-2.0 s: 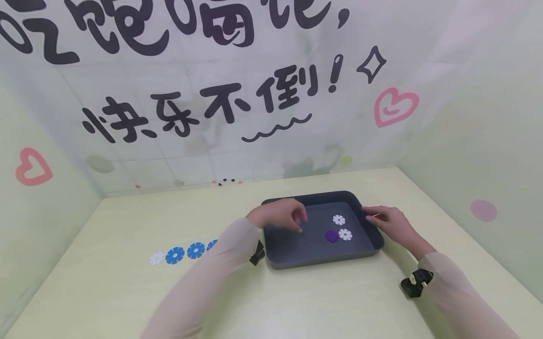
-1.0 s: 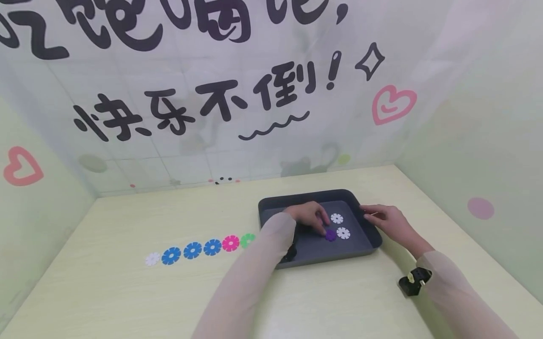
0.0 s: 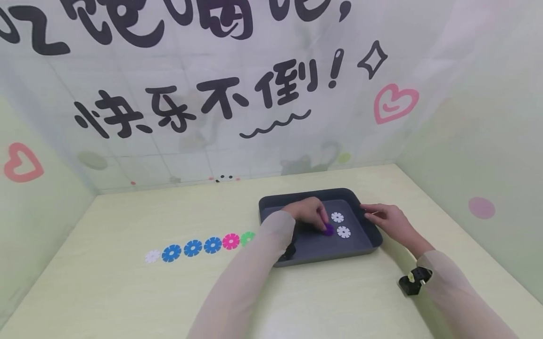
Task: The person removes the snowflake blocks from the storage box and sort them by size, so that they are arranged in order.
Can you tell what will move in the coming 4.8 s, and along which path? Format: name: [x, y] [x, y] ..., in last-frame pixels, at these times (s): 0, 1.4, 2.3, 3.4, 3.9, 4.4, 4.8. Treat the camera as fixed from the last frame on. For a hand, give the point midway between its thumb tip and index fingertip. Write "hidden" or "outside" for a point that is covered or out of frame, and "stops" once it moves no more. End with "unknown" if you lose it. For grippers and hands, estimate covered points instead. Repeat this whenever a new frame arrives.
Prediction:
purple snowflake block: [328, 230] [196, 226] [131, 255] [135, 257] stops
left hand: [327, 228] [193, 226] [126, 255] [132, 255] [174, 234] [251, 222] [290, 212]

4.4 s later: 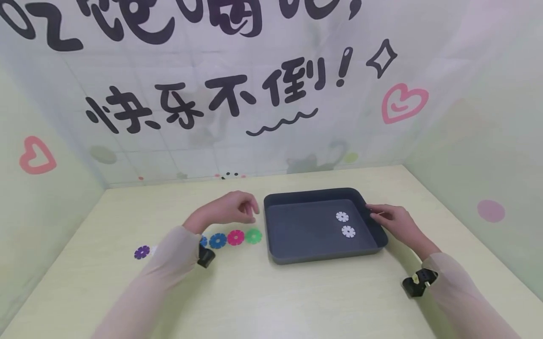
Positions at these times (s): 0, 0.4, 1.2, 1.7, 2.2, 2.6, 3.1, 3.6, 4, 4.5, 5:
white snowflake block: [348, 231] [348, 231] [348, 231] [350, 231] [347, 231] [341, 228] [307, 214] [251, 213] [196, 220] [130, 246] [120, 252]
left hand: [256, 219] [296, 210] [342, 224] [352, 231] [348, 232] [342, 227] [308, 212] [251, 211] [195, 219] [129, 245] [116, 252]

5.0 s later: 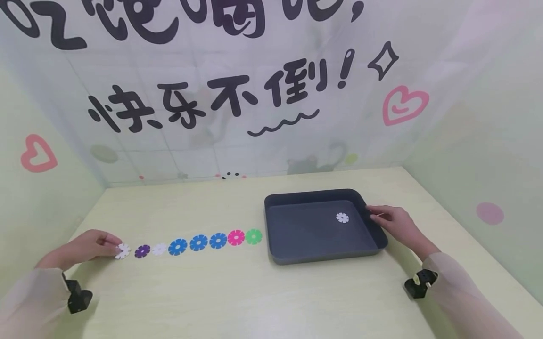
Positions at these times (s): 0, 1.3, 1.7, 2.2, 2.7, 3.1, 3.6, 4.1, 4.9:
white snowflake block: [342, 218] [342, 218] [342, 218] [342, 218] [342, 218] [342, 218] [343, 217] [343, 217] [328, 218]
left hand: [117, 251] [154, 227] [219, 216] [293, 209] [335, 208] [350, 208] [350, 214] [347, 219] [330, 215]

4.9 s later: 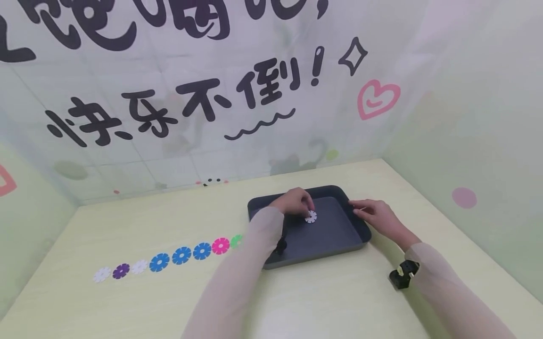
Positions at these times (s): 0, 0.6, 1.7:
white snowflake block: [311, 217] [260, 209] [110, 259]
left hand: [313, 214] [262, 207] [106, 257]

